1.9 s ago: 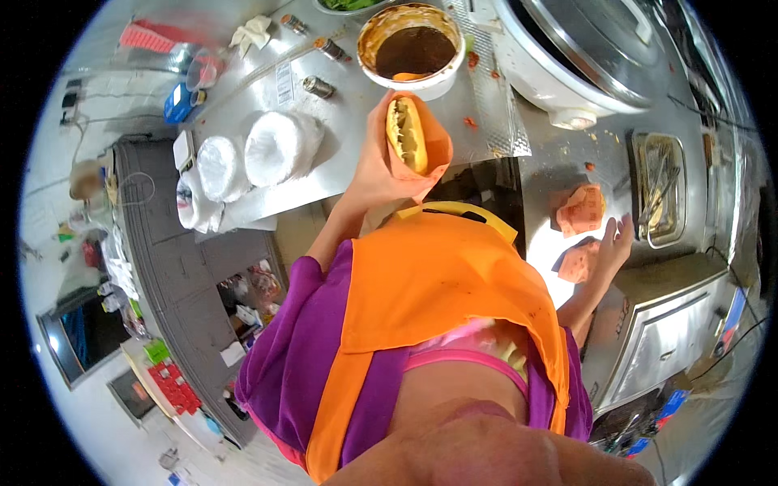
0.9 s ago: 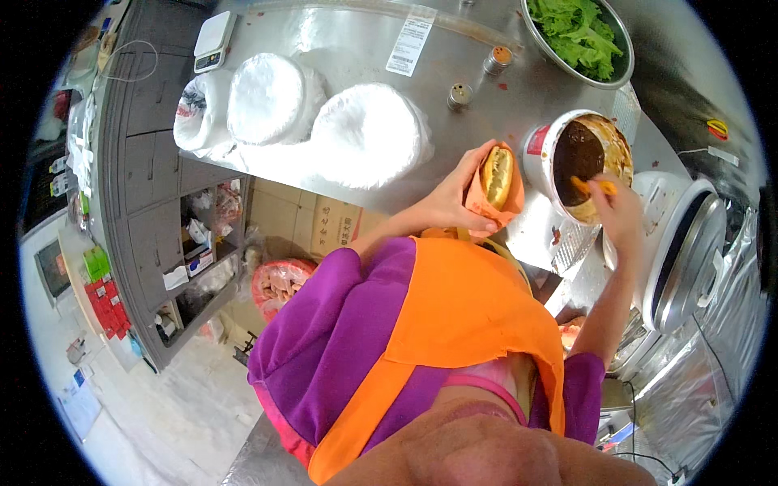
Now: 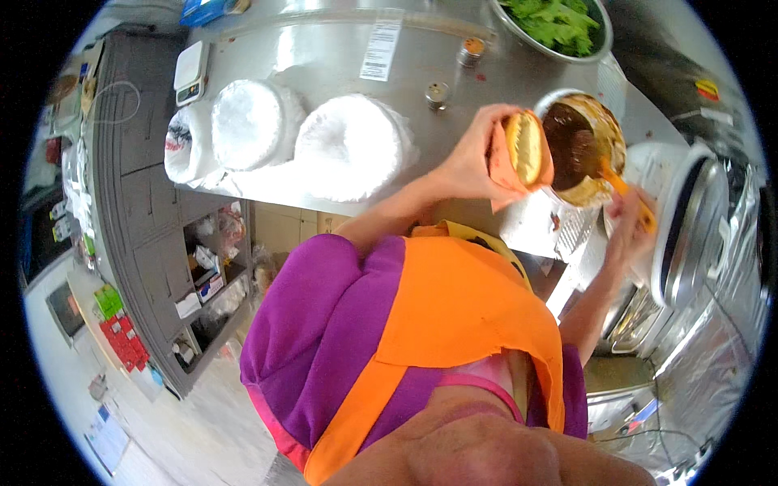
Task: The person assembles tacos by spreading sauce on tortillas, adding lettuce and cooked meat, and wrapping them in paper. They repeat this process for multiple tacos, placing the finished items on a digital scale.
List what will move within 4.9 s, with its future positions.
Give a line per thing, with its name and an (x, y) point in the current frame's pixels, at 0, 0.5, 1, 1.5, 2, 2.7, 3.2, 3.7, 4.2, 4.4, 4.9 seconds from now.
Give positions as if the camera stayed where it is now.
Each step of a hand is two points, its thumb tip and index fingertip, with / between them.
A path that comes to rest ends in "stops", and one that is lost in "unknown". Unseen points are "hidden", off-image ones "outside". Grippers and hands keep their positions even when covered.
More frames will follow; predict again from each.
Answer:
flatbread pocket in orange paper wrapper: (520, 154) (546, 150) (544, 143) (547, 157) (543, 159) (524, 153) (448, 124) (426, 103) (451, 116) (498, 118) (474, 119)
orange sauce brush: (621, 188) (648, 245) (594, 216) (572, 208) (561, 221) (619, 214) (554, 168) stops
round metal cooker lid: (697, 231) (697, 231) (697, 231) (697, 231) (697, 231) (697, 231) (688, 224) (678, 307) (669, 299) (672, 309) (672, 309)
metal serving tongs: (640, 323) (640, 323) (640, 323) (640, 323) (640, 323) (640, 323) (640, 323) (640, 323) (640, 323) (639, 316) (629, 340)
left hand: (518, 198)/(514, 111) (545, 187)/(542, 105) (537, 180)/(535, 90) (546, 193)/(541, 106) (543, 200)/(532, 103) (533, 192)/(511, 94) (457, 143)/(463, 126) (439, 111)/(413, 66) (472, 121)/(446, 74) (506, 130)/(493, 81) (490, 140)/(476, 83)
right hand: (630, 194)/(628, 187) (659, 261)/(664, 246) (600, 236)/(617, 230) (587, 230)/(606, 225) (576, 259)/(600, 259) (630, 248)/(652, 242) (707, 234)/(711, 235) (690, 315)/(688, 317) (664, 309)/(667, 314) (622, 314)/(629, 326) (607, 356)/(604, 358)

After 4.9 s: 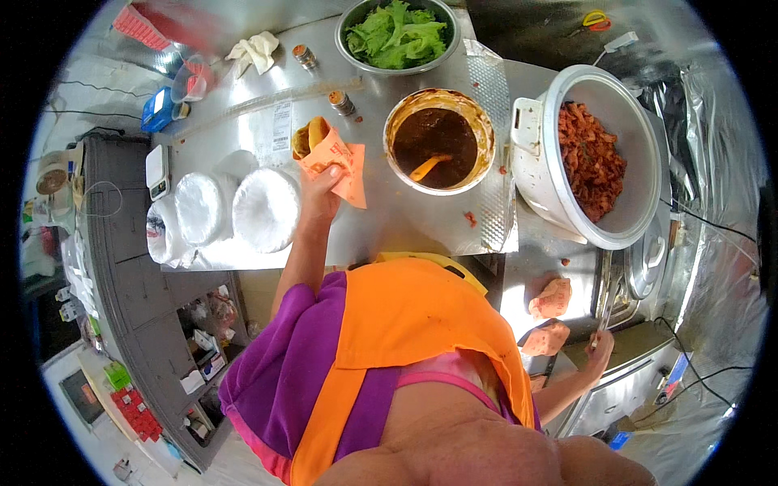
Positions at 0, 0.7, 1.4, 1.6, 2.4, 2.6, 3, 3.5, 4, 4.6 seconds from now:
flatbread pocket in orange paper wrapper: (328, 157) (324, 163) (323, 159) (329, 156) (350, 144) (358, 131) (366, 110) (331, 138) (341, 106) (345, 97)
metal serving tongs: (605, 304) (472, 27) (417, 39) (406, 41) (395, 33) (419, 26) (427, 28) (385, 54) (397, 72) (365, 105)
green lettuce leaf: hidden hidden hidden hidden (382, 36) (390, 31) (382, 18) (347, 55) (368, 77) (363, 63)
left hand: (338, 167)/(328, 129) (337, 174)/(328, 142) (341, 173)/(326, 134) (348, 169)/(328, 130) (365, 162)/(339, 121) (375, 147)/(344, 109) (374, 128)/(358, 88) (297, 158)/(368, 84) (363, 126)/(312, 65) (378, 108)/(299, 76)
right hand: (601, 333)/(599, 336) (557, 78)/(554, 50) (499, 51)/(473, 32) (486, 54)/(453, 35) (465, 43)/(449, 29) (487, 53)/(480, 44) (499, 63)/(491, 52) (495, 94)/(478, 77) (506, 109)/(499, 89) (487, 160)/(485, 130)

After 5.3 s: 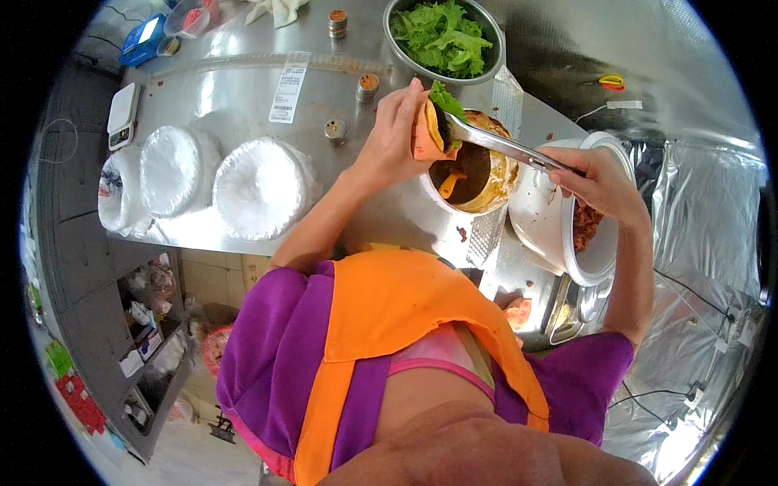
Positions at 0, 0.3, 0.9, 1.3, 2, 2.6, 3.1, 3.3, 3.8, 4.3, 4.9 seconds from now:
flatbread pocket in orange paper wrapper: (429, 131) (428, 125) (445, 142) (476, 162) (536, 189) (545, 185) (560, 177) (565, 180) (562, 175) (578, 176) (591, 184)
metal serving tongs: (501, 145) (511, 145) (560, 186) (645, 221) (582, 195) (581, 190) (618, 219) (610, 226) (617, 236) (622, 238) (643, 259)
green lettuce leaf: (445, 102) (445, 97) (465, 119) (501, 139) (553, 167) (563, 164) (580, 161) (590, 148) (590, 147) (607, 149) (618, 159)
portion of cooked red meat: hidden hidden hidden hidden hidden (567, 164) (618, 168) (613, 172) (616, 187) (611, 184) (603, 180)
left hand: (441, 149)/(417, 81) (441, 146)/(411, 73) (448, 165)/(436, 76) (471, 188)/(483, 98) (531, 215)/(552, 139) (538, 208)/(562, 138) (558, 205)/(567, 127) (558, 205)/(577, 127) (558, 202)/(574, 121) (572, 200)/(595, 130) (587, 207)/(611, 139)
right hand: (550, 176)/(535, 152) (553, 177)/(543, 150) (592, 246)/(598, 216) (640, 284)/(643, 266) (599, 219)/(596, 208) (596, 216)/(595, 203) (623, 275)/(625, 253) (621, 278)/(622, 253) (629, 281)/(628, 258) (622, 282)/(635, 258) (645, 295)/(658, 274)

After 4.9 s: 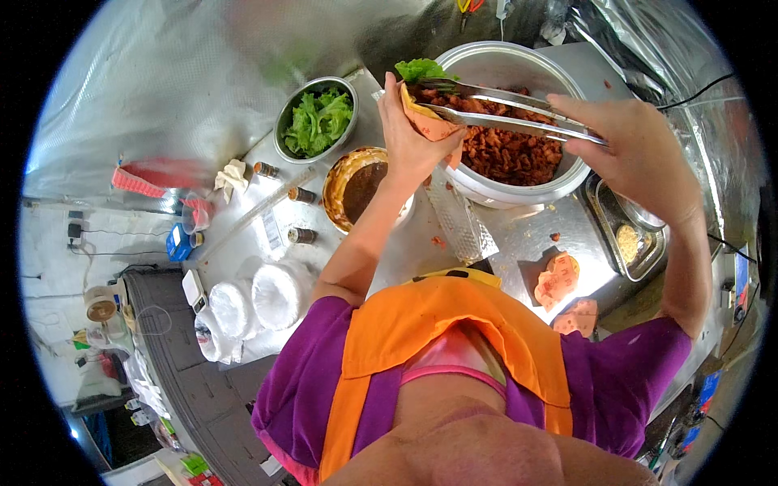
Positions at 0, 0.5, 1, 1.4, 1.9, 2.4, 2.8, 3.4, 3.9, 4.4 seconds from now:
flatbread pocket in orange paper wrapper: (429, 117) (433, 117) (425, 119) (424, 118) (420, 142) (424, 146) (428, 131) (459, 106) (472, 109) (473, 113)
metal serving tongs: (511, 112) (522, 110) (521, 114) (524, 100) (504, 130) (499, 127) (541, 99) (510, 117) (543, 113) (537, 117)
green lettuce leaf: (422, 72) (419, 72) (411, 76) (411, 72) (417, 107) (424, 111) (428, 93) (452, 61) (448, 60) (457, 64)
portion of cooked red meat: (435, 100) (437, 102) (425, 102) (428, 102) (427, 133) (433, 136) (440, 122) hidden hidden hidden
left hand: (464, 132)/(387, 75) (465, 133)/(388, 78) (457, 132)/(380, 80) (458, 133)/(381, 76) (443, 164)/(392, 108) (441, 169)/(403, 114) (447, 152)/(397, 93) (490, 128)/(424, 66) (502, 128)/(437, 63) (499, 134)/(441, 68)
right hand: (579, 140)/(558, 99) (600, 150)/(585, 111) (608, 156)/(593, 114) (601, 145)/(587, 102) (534, 147)/(528, 123) (534, 141)/(526, 124) (594, 147)/(582, 122) (564, 173)/(562, 132) (593, 172)/(589, 133) (598, 179)/(596, 137)

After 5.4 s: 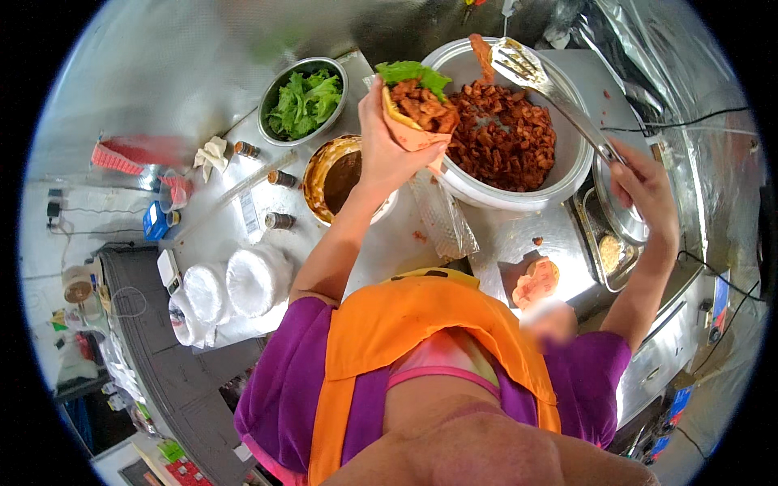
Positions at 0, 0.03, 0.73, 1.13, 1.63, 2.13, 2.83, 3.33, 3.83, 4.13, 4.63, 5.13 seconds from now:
flatbread pocket in orange paper wrapper: (417, 118) (420, 117) (429, 126) (429, 123) (429, 118) (433, 121) (399, 142) (288, 203) (175, 256) (179, 261) (182, 260) (179, 254)
metal serving tongs: (562, 102) (564, 102) (517, 105) (518, 118) (516, 106) (485, 117) (504, 120) (400, 174) hidden hidden hidden hidden
green lettuce leaf: (413, 77) (416, 74) (407, 76) (411, 74) (410, 72) (428, 68) (381, 101) (268, 180) (158, 235) (164, 239) stops
strip of cooked red meat: (483, 57) (478, 54) (428, 100) (426, 97) (423, 96) (433, 108) (386, 132) hidden hidden hidden hidden hidden
left hand: (441, 145)/(375, 79) (444, 145)/(378, 77) (456, 151)/(385, 78) (455, 147)/(384, 80) (459, 145)/(386, 78) (459, 145)/(388, 75) (436, 174)/(354, 114) (331, 209)/(252, 190) (175, 300)/(160, 298) (178, 299)/(177, 283) (186, 286)/(187, 281) (179, 322)/(174, 320)
right hand: (611, 166)/(602, 140) (613, 168)/(604, 141) (601, 168)/(591, 124) (599, 177)/(588, 136) (594, 173)/(586, 130) (575, 172)/(567, 127) (532, 138)/(533, 96) (285, 230)/(277, 171) (167, 248)/(176, 241) (170, 250)/(178, 246) (173, 249)/(182, 246) (170, 243)/(179, 242)

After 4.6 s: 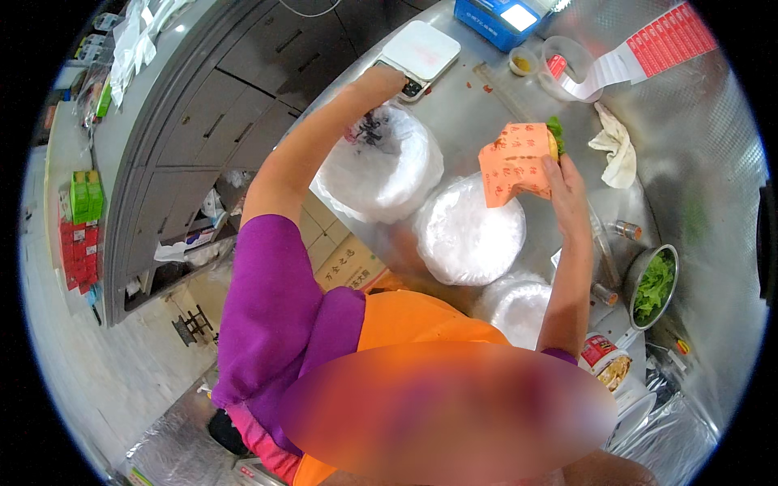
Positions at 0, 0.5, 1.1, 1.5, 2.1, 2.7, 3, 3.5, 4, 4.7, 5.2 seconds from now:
flatbread pocket in orange paper wrapper: (517, 160) (492, 111) (455, 57) (451, 54) (450, 54) (444, 43) (447, 47) (447, 50) (445, 55) (439, 57) (439, 57)
green lettuce leaf: (556, 132) (531, 90) (494, 49) (490, 47) (491, 46) (486, 31) (487, 37) (486, 39) (484, 44) (477, 50) (476, 49)
left hand: (392, 87)/(400, 85) (318, 93)/(313, 77) (317, 123)/(302, 113) stops
right hand: (545, 156)/(539, 157) (521, 103)/(512, 107) (479, 49)/(472, 53) (476, 47)/(470, 50) (475, 47)/(471, 50) (471, 36)/(465, 38) (471, 39)/(466, 43) (470, 42)/(465, 44) (469, 46)/(464, 50) (486, 47)/(460, 51) (499, 56)/(466, 64)

